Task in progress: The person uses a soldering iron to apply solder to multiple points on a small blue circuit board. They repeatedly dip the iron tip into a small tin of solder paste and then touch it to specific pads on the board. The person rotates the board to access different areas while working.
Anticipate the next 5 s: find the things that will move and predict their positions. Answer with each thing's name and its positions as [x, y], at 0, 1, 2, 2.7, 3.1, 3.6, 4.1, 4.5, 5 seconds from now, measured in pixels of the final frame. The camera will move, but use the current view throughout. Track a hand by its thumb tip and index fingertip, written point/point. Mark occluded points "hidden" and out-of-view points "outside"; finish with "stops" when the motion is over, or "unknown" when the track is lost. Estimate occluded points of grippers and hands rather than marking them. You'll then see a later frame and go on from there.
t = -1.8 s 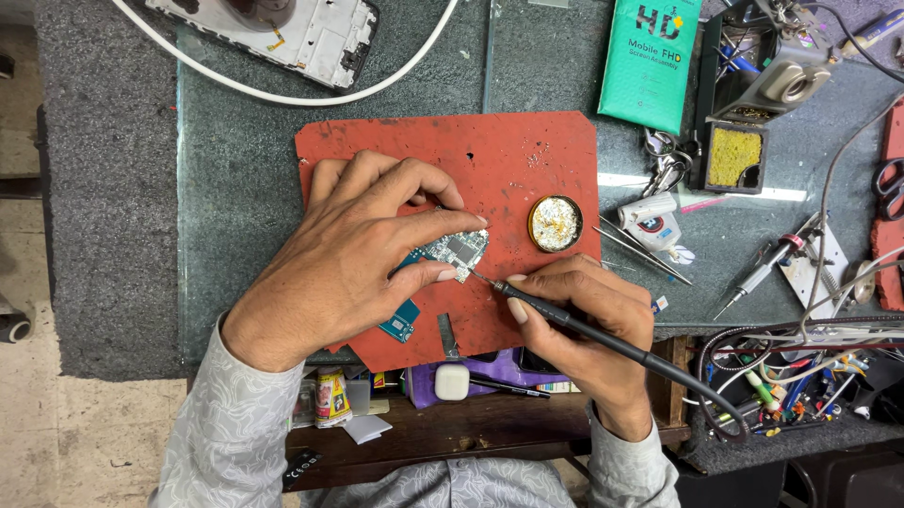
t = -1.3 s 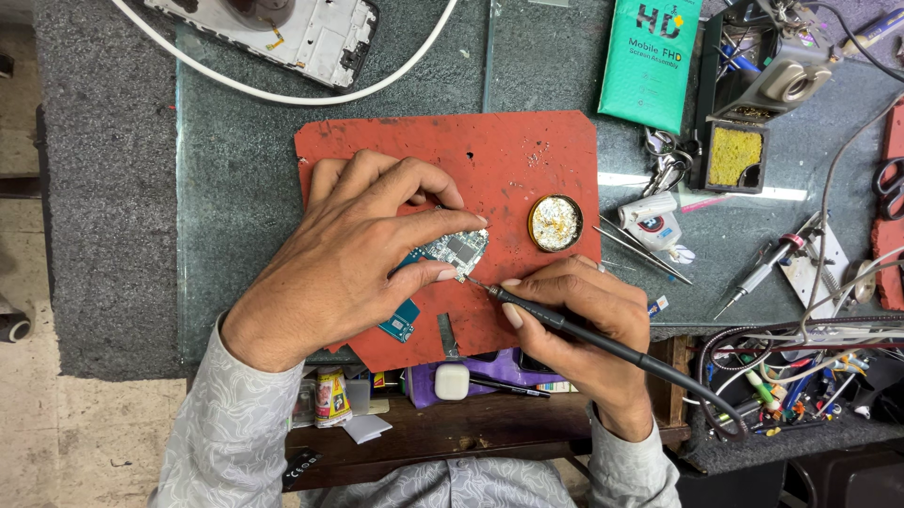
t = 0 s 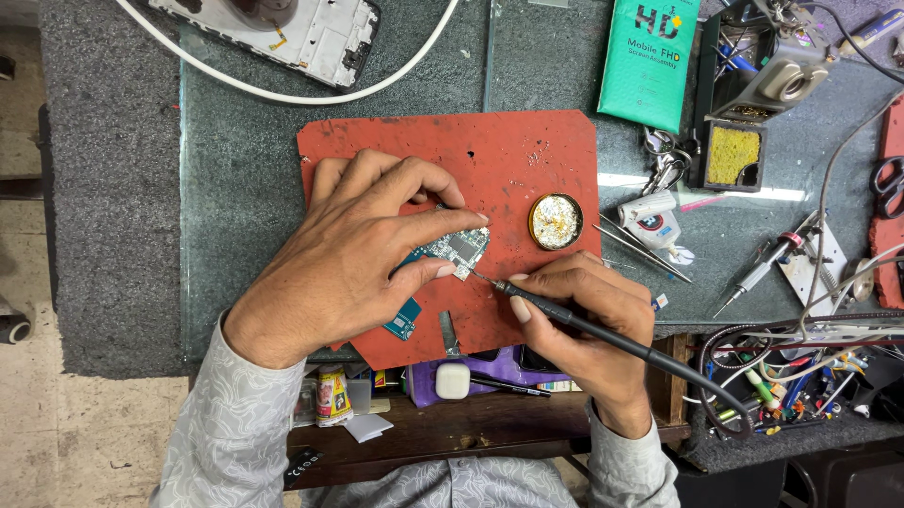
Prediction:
black soldering iron: [588, 327] [576, 336] [576, 335] [571, 336] [571, 334] [569, 334] [570, 328] stops
small blue circuit board: [435, 264] [446, 250] stops
left hand: [452, 284]/[480, 232] [461, 250]/[465, 180] stops
right hand: [517, 299]/[524, 284] [517, 276]/[532, 270] [514, 279]/[529, 268] [509, 281]/[524, 272] [507, 278]/[523, 266] [508, 278]/[521, 263] [509, 274]/[526, 260] [509, 270]/[526, 258] [501, 274]/[519, 257]

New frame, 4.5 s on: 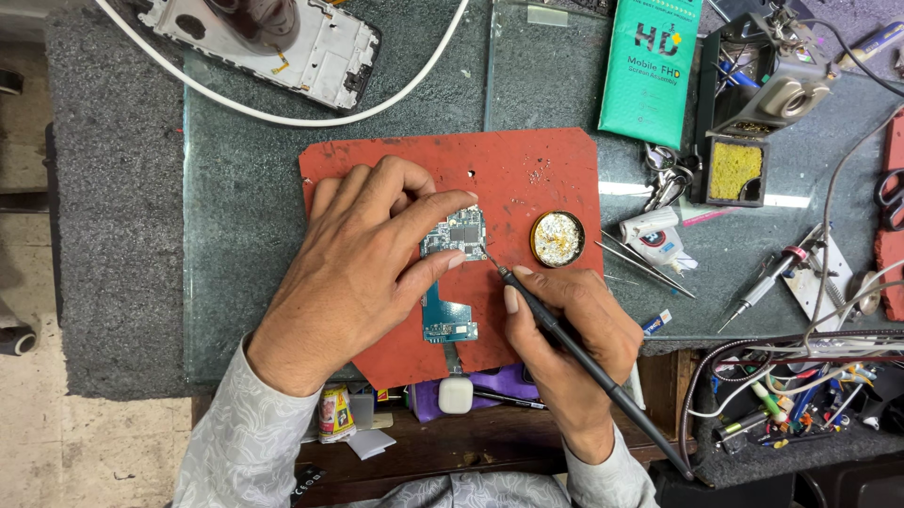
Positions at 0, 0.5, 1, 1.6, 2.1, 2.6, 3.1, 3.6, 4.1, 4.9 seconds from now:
right hand: [511, 288]/[527, 277] [503, 292]/[521, 275] [509, 289]/[526, 272] [507, 292]/[524, 275] [512, 288]/[528, 274] [518, 296]/[535, 293] [515, 297]/[530, 291] [510, 295]/[524, 290] [509, 293]/[526, 288] [507, 289]/[524, 278]

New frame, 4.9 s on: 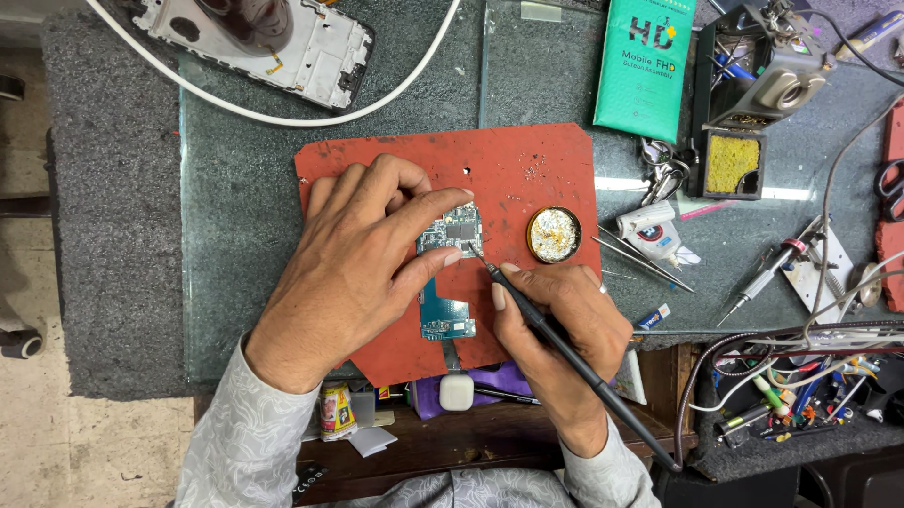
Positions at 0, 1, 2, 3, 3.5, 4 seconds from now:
black soldering iron: [561, 346] [639, 332] [630, 342] [575, 362] [561, 370] [588, 342]
small blue circuit board: [444, 265] [443, 271] [443, 285] stops
left hand: [456, 264]/[462, 199] [455, 271]/[458, 206] [460, 291]/[457, 228] stops
right hand: [499, 287]/[516, 275] [587, 270]/[598, 268] [565, 271]/[569, 250] [522, 306]/[539, 307] [507, 311]/[526, 311] [520, 299]/[532, 292]

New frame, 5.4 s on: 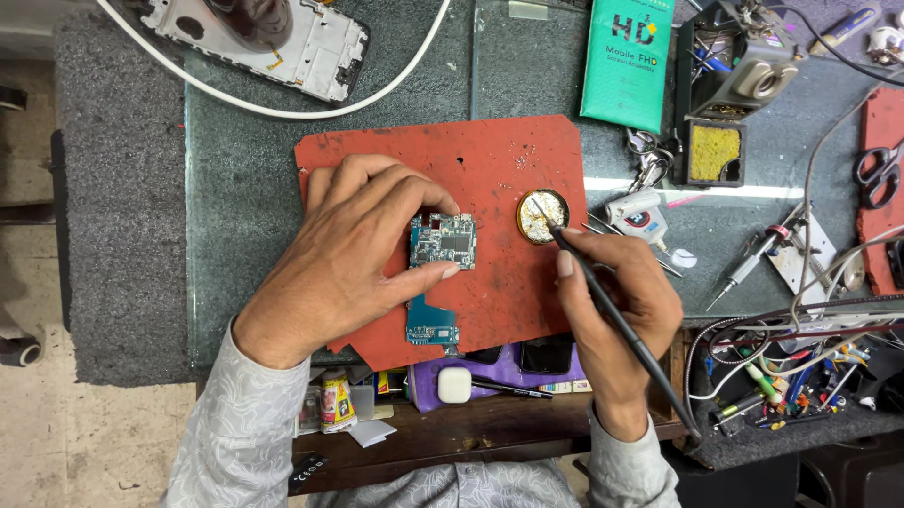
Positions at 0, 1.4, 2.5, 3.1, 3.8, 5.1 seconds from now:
black soldering iron: [612, 312] [532, 339] [492, 356] [490, 348] [491, 354] [495, 346]
small blue circuit board: [435, 274] [469, 257] [444, 259] stops
left hand: [457, 280]/[446, 216] [447, 301]/[432, 215] [426, 301]/[393, 234] stops
right hand: [566, 256]/[573, 236] [503, 303]/[515, 288] [457, 317]/[463, 296] [459, 313]/[463, 293] [460, 314]/[463, 296] [463, 306]/[468, 290]

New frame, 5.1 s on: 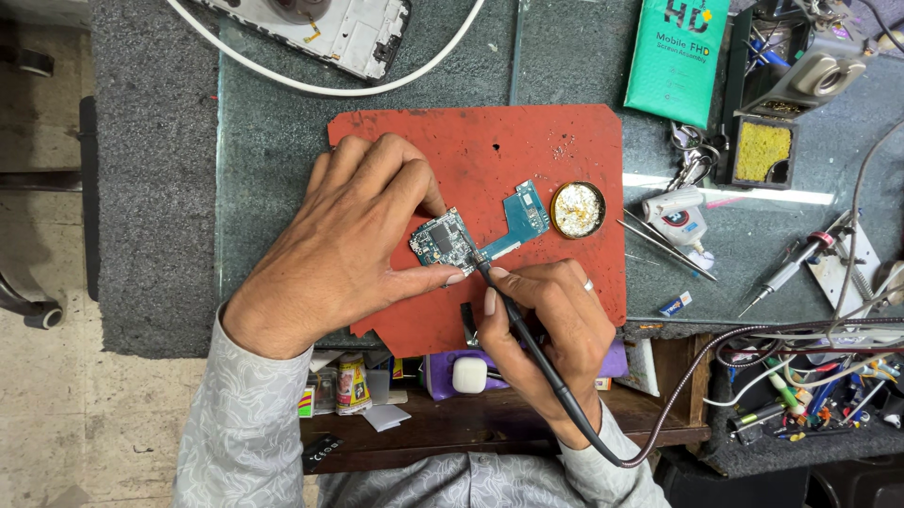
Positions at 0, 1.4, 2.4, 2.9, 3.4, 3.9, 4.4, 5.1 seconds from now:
black soldering iron: [524, 336] [530, 333] [537, 336] [537, 335] [536, 335] [534, 333] [534, 333] [674, 320]
right hand: [492, 292]/[499, 276] [498, 292]/[506, 277] [508, 298]/[514, 291] [508, 297]/[515, 292] [505, 296]/[514, 291] [501, 292]/[508, 280] [500, 289]/[509, 281] [652, 263]/[648, 242]

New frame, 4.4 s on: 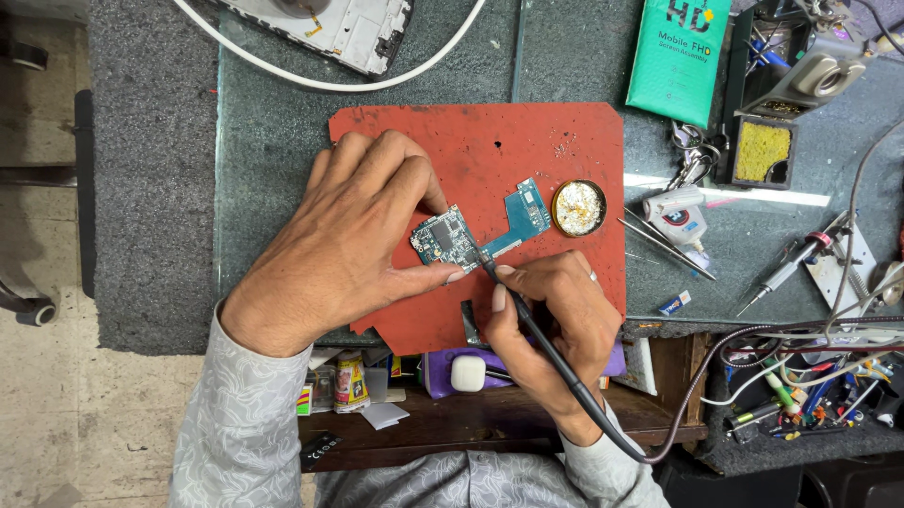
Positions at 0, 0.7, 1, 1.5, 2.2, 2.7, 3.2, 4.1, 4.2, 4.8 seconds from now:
black soldering iron: [534, 330] [674, 317] [672, 337] [552, 313] [523, 284] [631, 225] [698, 313] [643, 301] stops
small blue circuit board: [473, 237] [485, 244] [490, 253] [367, 278] [356, 277] [450, 259] [461, 272] stops
left hand: [455, 281]/[426, 213] [462, 288]/[435, 214] [455, 265]/[434, 219] [365, 225]/[346, 182] [355, 221]/[336, 180] [474, 230]/[483, 205] [569, 380]/[582, 342] [605, 480]/[592, 393] [607, 481]/[593, 388] [527, 332]/[488, 224]
right hand: [500, 286]/[509, 278] [652, 260]/[647, 239] [650, 283]/[649, 244] [494, 257]/[499, 245] [526, 242]/[503, 218] [601, 137]/[611, 129] [678, 214]/[679, 173] [596, 241]/[609, 216] [596, 241]/[609, 216] [607, 239]/[614, 220]

